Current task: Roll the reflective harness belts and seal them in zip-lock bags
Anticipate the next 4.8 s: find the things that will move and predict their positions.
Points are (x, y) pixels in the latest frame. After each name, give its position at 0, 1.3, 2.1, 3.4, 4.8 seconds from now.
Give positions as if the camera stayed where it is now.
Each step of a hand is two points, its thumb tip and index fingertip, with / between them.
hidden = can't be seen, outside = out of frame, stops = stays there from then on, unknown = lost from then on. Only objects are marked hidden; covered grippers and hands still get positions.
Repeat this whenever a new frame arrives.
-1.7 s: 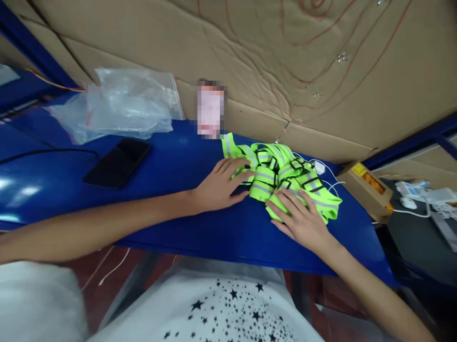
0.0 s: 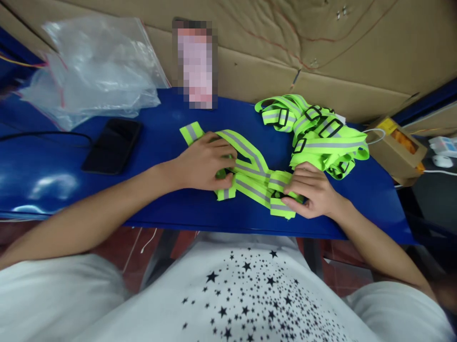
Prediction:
neon green reflective harness belt: (246, 177) (207, 158) (224, 172) (228, 178) (210, 168)
left hand: (231, 175)/(234, 172) (243, 188)/(256, 171) (233, 146)/(236, 124) (238, 185)/(247, 154) (250, 207)/(250, 197)
right hand: (280, 202)/(284, 197) (267, 209)/(261, 194) (279, 190)/(285, 192) (282, 194)/(282, 192) (266, 211)/(262, 190)

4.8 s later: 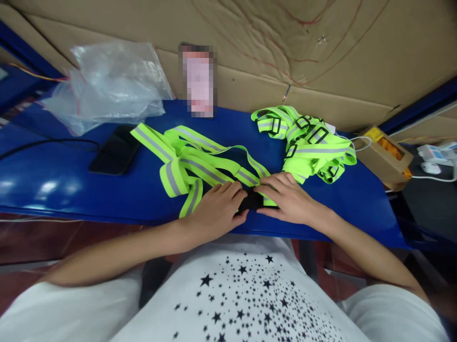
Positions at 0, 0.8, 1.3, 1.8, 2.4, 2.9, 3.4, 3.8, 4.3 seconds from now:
neon green reflective harness belt: (207, 170) (203, 160) (222, 175) (244, 192) (265, 196) (269, 190) (242, 187) (261, 190) (265, 192)
right hand: (258, 211)/(255, 191) (284, 213)/(278, 190) unknown

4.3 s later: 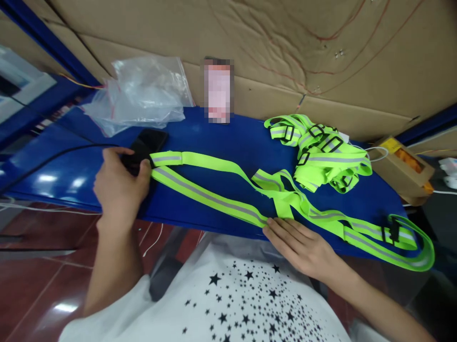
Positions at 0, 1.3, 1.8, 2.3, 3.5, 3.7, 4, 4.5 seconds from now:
neon green reflective harness belt: (277, 198) hidden hidden (267, 170) (273, 184) (273, 180) (262, 177) (258, 179)

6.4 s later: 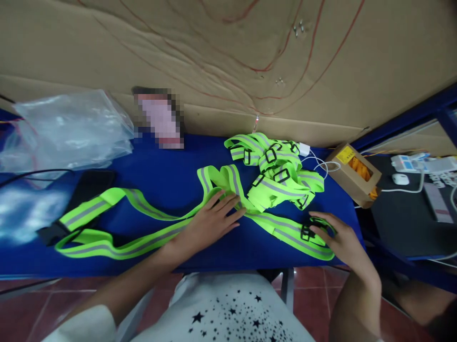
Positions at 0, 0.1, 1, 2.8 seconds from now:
neon green reflective harness belt: (223, 195) (223, 192) (219, 191) (210, 207)
left hand: (239, 222)/(245, 209) (235, 218)/(241, 207) (232, 214)/(234, 199) (158, 243)/(140, 245)
right hand: (312, 227)/(310, 213) (318, 219)/(318, 208) (310, 231)/(305, 212) (268, 271)/(263, 224)

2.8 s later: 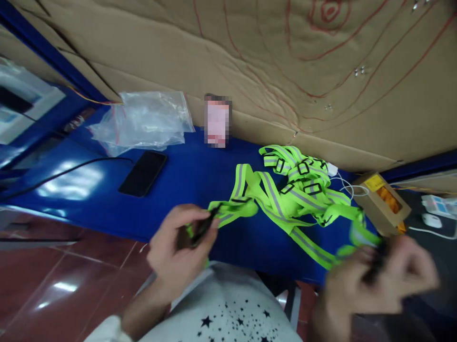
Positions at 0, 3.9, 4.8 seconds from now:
neon green reflective harness belt: (261, 198) (203, 174) (218, 195)
right hand: (303, 266)/(304, 223) (312, 164)/(314, 148) (196, 225)/(202, 197)

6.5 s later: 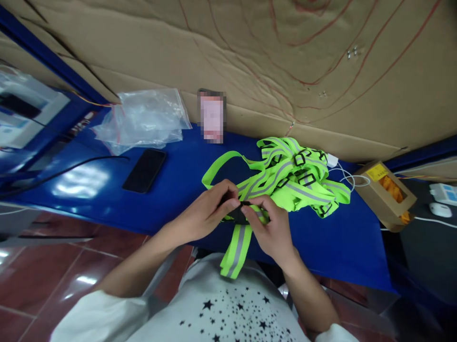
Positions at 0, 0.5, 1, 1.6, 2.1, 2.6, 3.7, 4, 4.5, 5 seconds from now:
neon green reflective harness belt: (241, 209) (253, 210) (268, 201) (273, 203) (258, 194) (271, 196) (203, 212) (168, 185) (202, 213) (253, 220)
left hand: (238, 199)/(235, 203) (226, 232)/(242, 189) (228, 199)/(237, 176) (277, 220)/(284, 192) (258, 206)/(261, 196) (271, 219)/(277, 202) (199, 227)/(212, 210) (127, 132)/(127, 123) (157, 168)/(160, 162) (206, 188)/(207, 183)
right hand: (245, 208)/(247, 208) (278, 195)/(275, 192) (325, 174)/(311, 178) (315, 165)/(292, 169) (267, 205)/(264, 182) (287, 186)/(275, 198) (250, 207)/(221, 197) (269, 252)/(248, 244) (275, 304)/(255, 281) (325, 231)/(332, 209)

